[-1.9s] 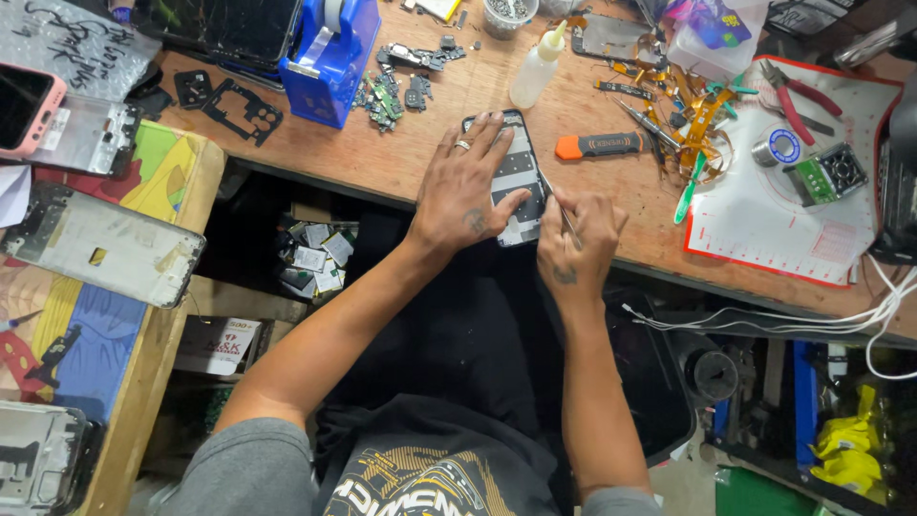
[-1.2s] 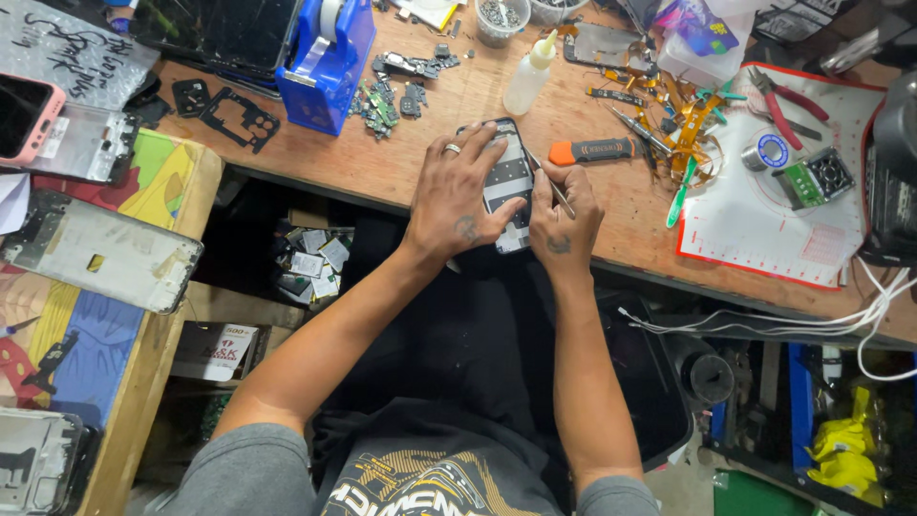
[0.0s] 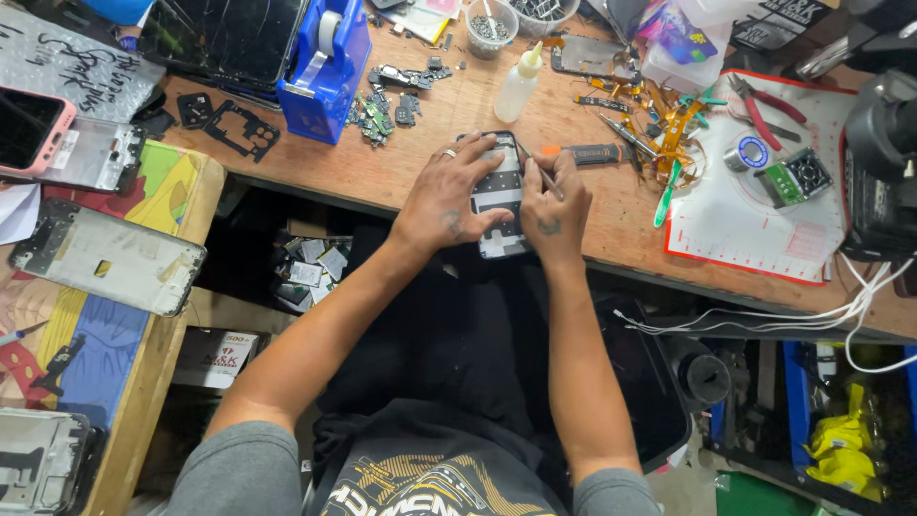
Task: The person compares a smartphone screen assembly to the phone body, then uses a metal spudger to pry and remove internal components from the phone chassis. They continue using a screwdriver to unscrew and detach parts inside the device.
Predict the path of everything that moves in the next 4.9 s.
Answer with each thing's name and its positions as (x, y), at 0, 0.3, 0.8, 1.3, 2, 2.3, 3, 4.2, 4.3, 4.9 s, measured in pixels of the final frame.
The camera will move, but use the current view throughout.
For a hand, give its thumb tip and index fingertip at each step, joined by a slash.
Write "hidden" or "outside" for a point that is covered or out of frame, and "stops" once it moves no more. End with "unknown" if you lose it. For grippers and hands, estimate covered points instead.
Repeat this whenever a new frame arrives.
thin metal spudger: (542, 172) (535, 177) (562, 159) (567, 178) (566, 174) (564, 173) (563, 172) (576, 190) (578, 181) (614, 184)
left hand: (504, 219)/(499, 153) (510, 187)/(486, 132) (512, 192)/(489, 131) (514, 157)/(512, 128) (514, 130)/(515, 132) (516, 128)/(515, 127) (510, 123)/(508, 120) (521, 135)/(518, 135) (527, 141)/(523, 141) (535, 149)/(507, 149)
right hand: (530, 161)/(532, 161) (527, 165)/(529, 168) (548, 148)/(544, 150) (560, 164)/(558, 164) (558, 161)/(555, 158) (557, 161)/(554, 157) (554, 161)/(551, 158) (565, 172)/(561, 169) (570, 171)/(567, 166) (616, 175)/(609, 165)

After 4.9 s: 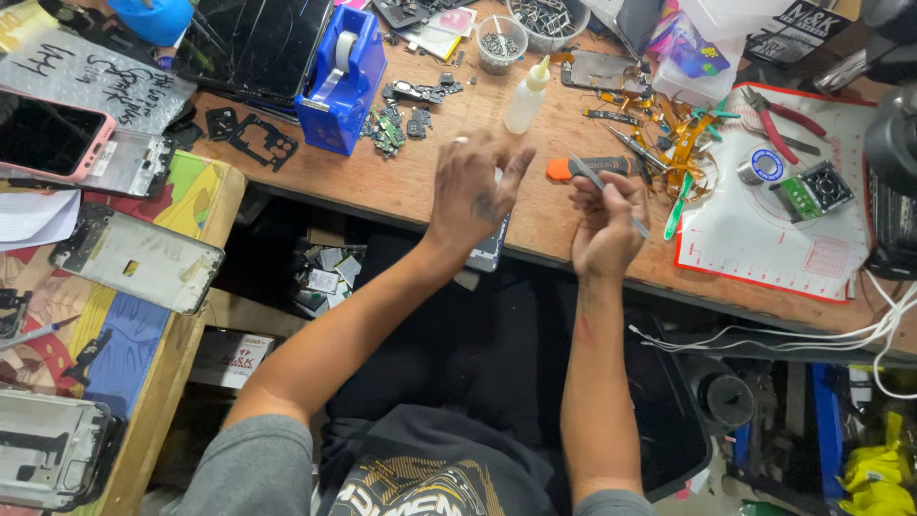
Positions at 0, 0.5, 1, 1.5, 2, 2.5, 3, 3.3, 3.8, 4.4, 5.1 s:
opened smartphone chassis: (483, 215) (466, 201) (465, 202) (465, 198) (464, 201) (454, 198) stops
thin metal spudger: (610, 198) (559, 216) (553, 217) (552, 219) (564, 207) (546, 244) (542, 231) (546, 247) (543, 254) (547, 254) (542, 246)
left hand: (530, 164)/(504, 165) (505, 211)/(485, 145) (512, 207)/(484, 147) (508, 206)/(485, 146) (508, 208)/(487, 149) (508, 214)/(497, 153) (512, 221)/(508, 158) (512, 221)/(504, 155) stops
right hand: (612, 189)/(606, 179) (541, 197)/(548, 198) (539, 198)/(546, 202) (541, 201)/(546, 205) (543, 193)/(546, 195) (532, 226)/(540, 227) (529, 213)/(535, 215) (535, 231)/(539, 234) (533, 234)/(537, 238) (536, 239)/(540, 239) (529, 226)/(536, 227)

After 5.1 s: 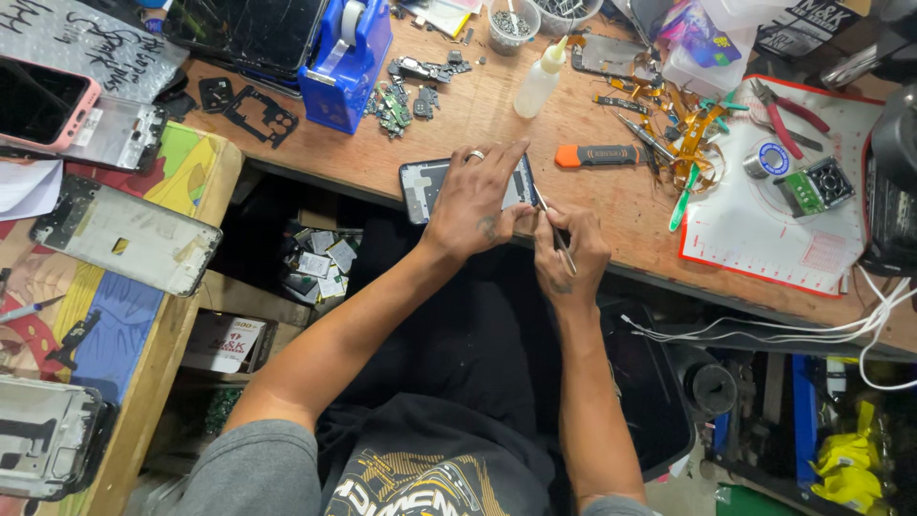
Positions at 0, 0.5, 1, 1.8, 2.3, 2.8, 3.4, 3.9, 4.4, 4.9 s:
opened smartphone chassis: (468, 188) (469, 189) (470, 188) (471, 189) (472, 195) (475, 201) (475, 183) (481, 171) (540, 167) (512, 175)
thin metal spudger: (557, 236) (563, 237) (561, 234) (552, 194) (565, 200) (586, 215) (584, 227) (581, 232) (609, 249) (603, 246)
translucent squeeze bottle with yellow nozzle: (539, 82) (539, 82) (539, 82) (539, 82) (539, 82) (539, 82) (539, 82) (539, 82) (567, 67) (583, 66)
left hand: (527, 209)/(521, 136) (526, 211)/(522, 137) (526, 210)/(523, 138) (520, 211)/(525, 138) (527, 225)/(529, 142) (521, 249)/(550, 166) (484, 234)/(523, 176) (478, 203)/(504, 182) (517, 188)/(532, 189) (482, 201)/(513, 191)
right hand: (545, 215)/(552, 216) (551, 217)/(559, 218) (549, 213)/(557, 213) (539, 176)/(546, 182) (550, 179)/(555, 188) (563, 200)/(568, 204) (565, 208)/(567, 215) (563, 208)/(568, 214) (593, 226)/(598, 233) (591, 228)/(601, 227)

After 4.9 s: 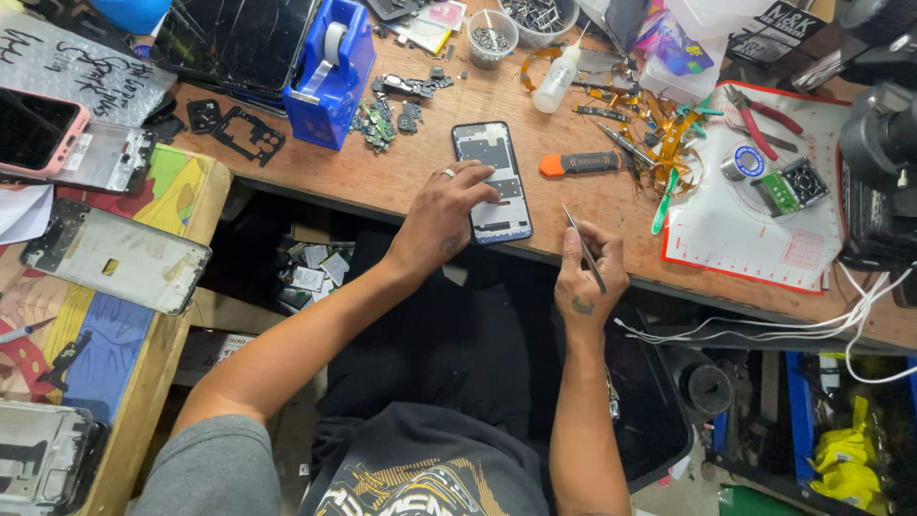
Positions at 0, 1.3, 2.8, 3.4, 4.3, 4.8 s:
thin metal spudger: (585, 248) (553, 273) (550, 248) (560, 250) (551, 257) (558, 264)
left hand: (464, 209)/(493, 198) (512, 213)/(520, 178) (512, 213)/(519, 175) (514, 211)/(513, 165) stops
right hand: (572, 230)/(582, 229) (544, 250)/(549, 245) (538, 224)/(544, 224) (545, 225)/(551, 224) (541, 238)/(550, 245) (544, 240)/(552, 248)

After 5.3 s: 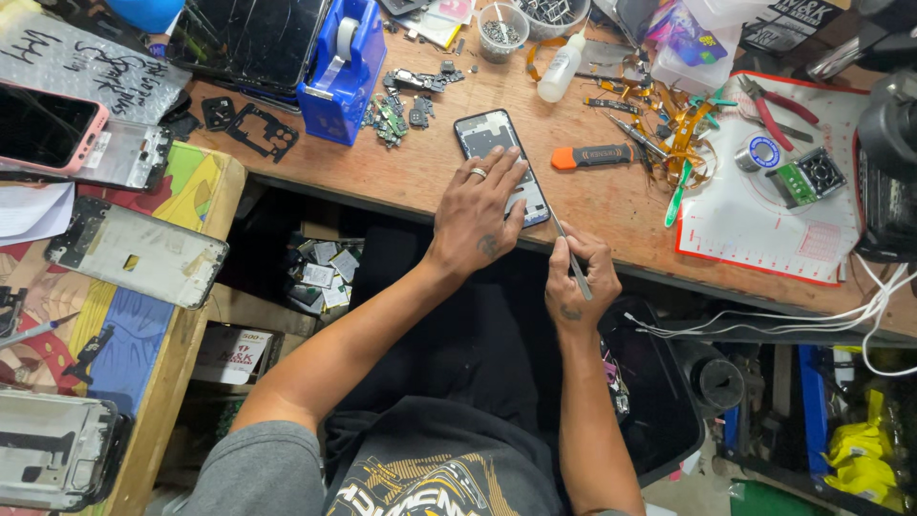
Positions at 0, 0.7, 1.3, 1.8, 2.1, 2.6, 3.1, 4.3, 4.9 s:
thin metal spudger: (572, 258) (576, 256) (569, 262) (565, 255) (553, 226) (562, 244) (564, 243) (548, 190) (546, 187)
right hand: (562, 236)/(568, 240) (567, 238)/(572, 242) (560, 243)/(567, 248) (555, 235)/(561, 241) (541, 207)/(546, 207) (549, 223)/(554, 225) (553, 226)/(560, 230) (533, 175)/(540, 177) (531, 172)/(539, 173)

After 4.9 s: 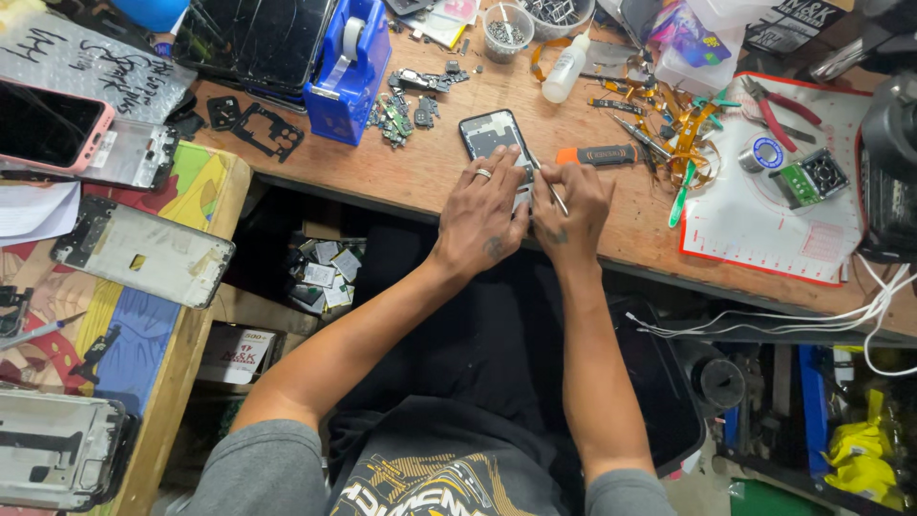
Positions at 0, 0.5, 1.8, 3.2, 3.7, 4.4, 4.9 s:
thin metal spudger: (552, 189) (566, 235) (551, 187) (551, 171) (581, 257) (566, 226) (559, 211)
right hand: (537, 174)/(544, 176) (554, 222)/(559, 219) (540, 178)/(548, 180) (535, 161)/(544, 164) (568, 242)/(576, 245) (554, 215)/(562, 212) (546, 201)/(553, 198)

